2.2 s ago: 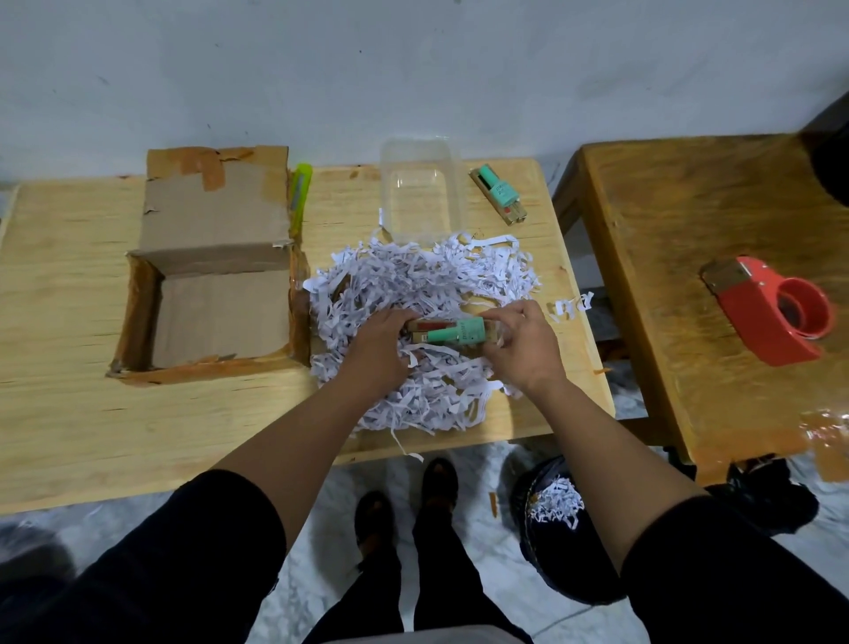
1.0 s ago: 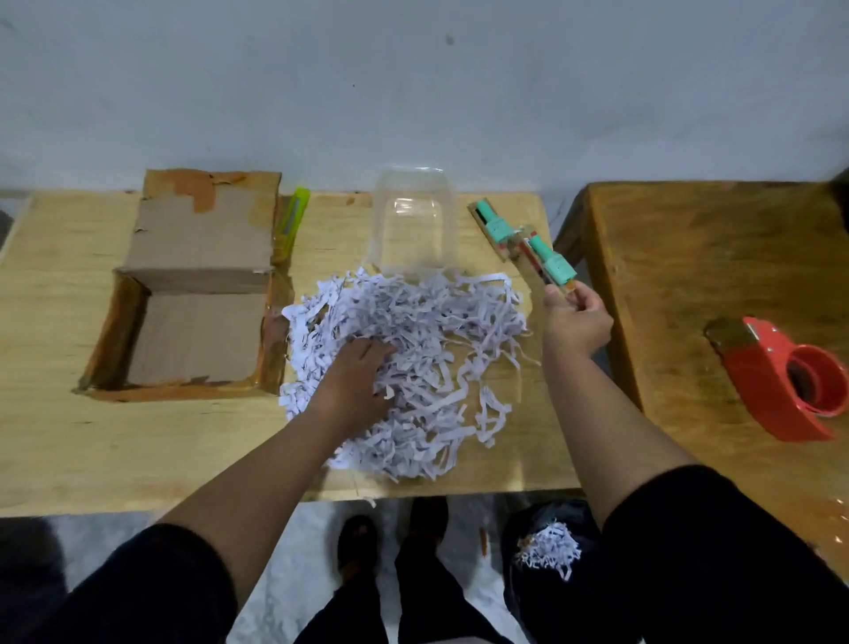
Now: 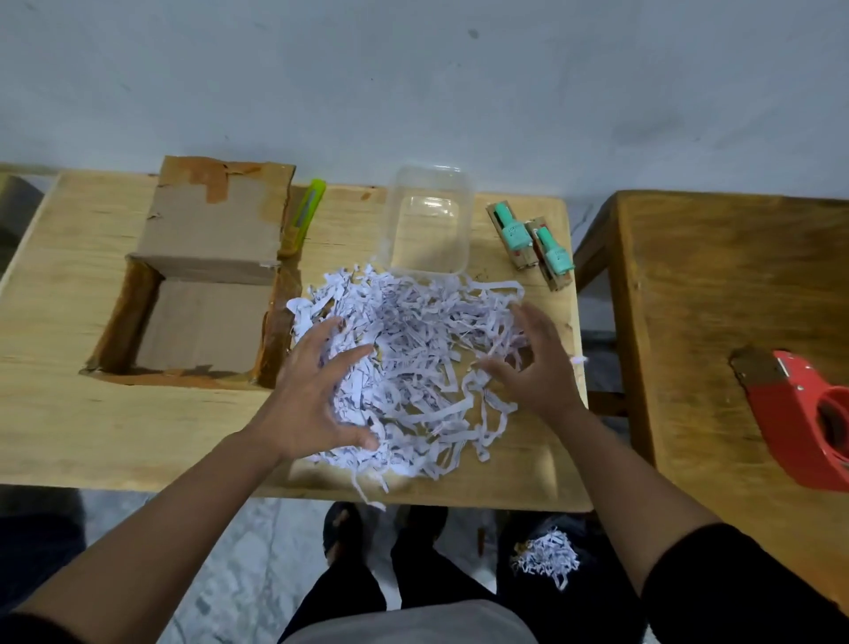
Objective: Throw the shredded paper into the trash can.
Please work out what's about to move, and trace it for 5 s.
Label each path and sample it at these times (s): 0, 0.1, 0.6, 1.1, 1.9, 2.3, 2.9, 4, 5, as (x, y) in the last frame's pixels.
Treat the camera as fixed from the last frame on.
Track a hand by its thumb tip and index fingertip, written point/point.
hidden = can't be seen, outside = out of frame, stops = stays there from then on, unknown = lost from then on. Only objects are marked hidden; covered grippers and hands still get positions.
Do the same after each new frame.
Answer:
pile of white shredded paper: (402, 372) (404, 372) (403, 356) (426, 355) (616, 581) (616, 631) (541, 574) stops
left hand: (382, 439)/(377, 346) (373, 455)/(374, 338) (387, 403)/(385, 328) (391, 392)/(393, 354) outside/(647, 630) outside outside/(683, 627) (480, 523)/(458, 480) (394, 308)/(354, 261)
right hand: (476, 356)/(510, 302) (456, 391)/(483, 307) (400, 406)/(417, 320) (414, 397)/(435, 346) outside outside outside (591, 554)/(634, 513) (456, 340)/(495, 301)

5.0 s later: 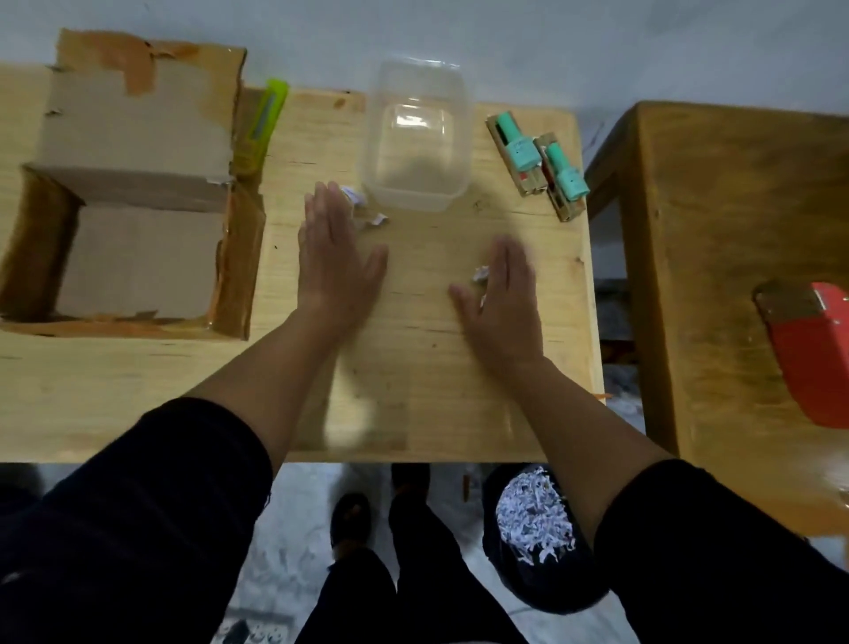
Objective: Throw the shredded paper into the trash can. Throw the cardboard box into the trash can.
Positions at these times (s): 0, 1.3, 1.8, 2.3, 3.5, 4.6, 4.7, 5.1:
small bunch of white paper scraps: hidden (426, 296) (405, 296) (498, 388) hidden hidden hidden hidden
left hand: (382, 245)/(330, 186) (368, 340)/(359, 296) (368, 340)/(357, 300) (462, 419)/(464, 370) (592, 479)/(568, 433) outside (3, 306)/outside (72, 327)/(2, 256)
right hand: (456, 282)/(501, 236) (401, 323)/(440, 251) (403, 298)/(402, 291) (505, 401)/(498, 381) (642, 600)/(654, 573) (160, 297)/(240, 225) (125, 308)/(216, 230) (115, 342)/(209, 251)

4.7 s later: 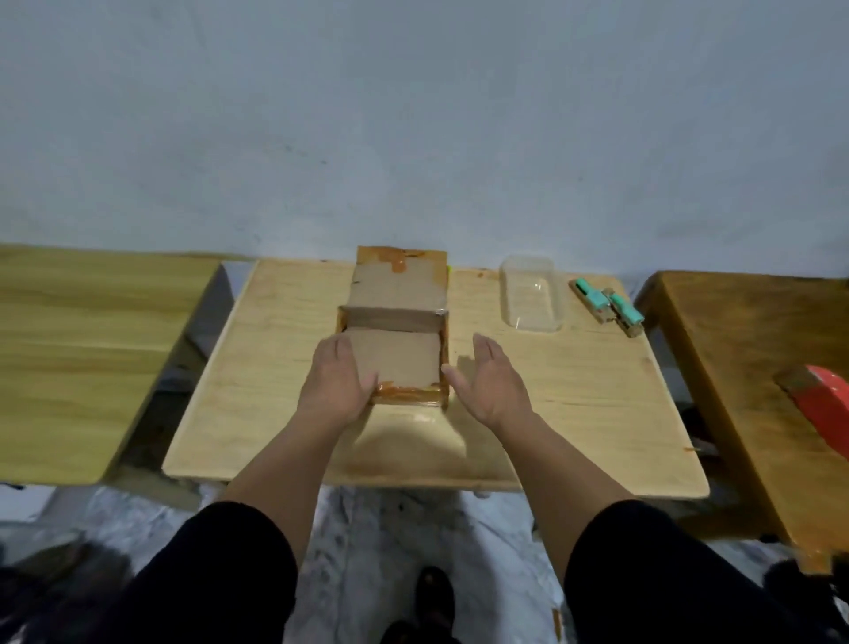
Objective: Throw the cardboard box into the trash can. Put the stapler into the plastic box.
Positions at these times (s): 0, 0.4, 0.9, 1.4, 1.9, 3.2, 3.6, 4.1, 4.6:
open cardboard box: (395, 336) (392, 335) (429, 313) (740, 397) outside outside stops
left hand: (375, 365)/(340, 331) (373, 386)/(330, 351) (393, 366)/(372, 323) (672, 468)/(672, 369) outside outside outside (750, 286)/(726, 260) (548, 297)/(531, 277)
right hand: (447, 362)/(479, 328) (402, 393)/(440, 347) (429, 382)/(483, 339) (717, 516)/outside outside outside outside outside (623, 292)/(650, 275)

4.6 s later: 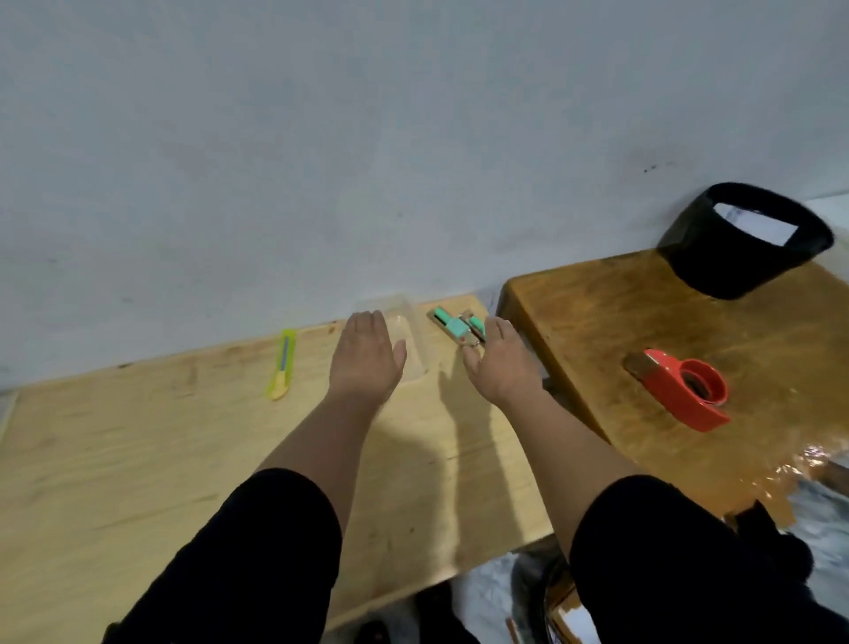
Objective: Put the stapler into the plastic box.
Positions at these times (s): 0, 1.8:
green and metal stapler: (478, 327) (406, 333)
green and metal stapler: (454, 327) (389, 343)
right hand: (467, 340)/(490, 312) (399, 343)/(417, 316)

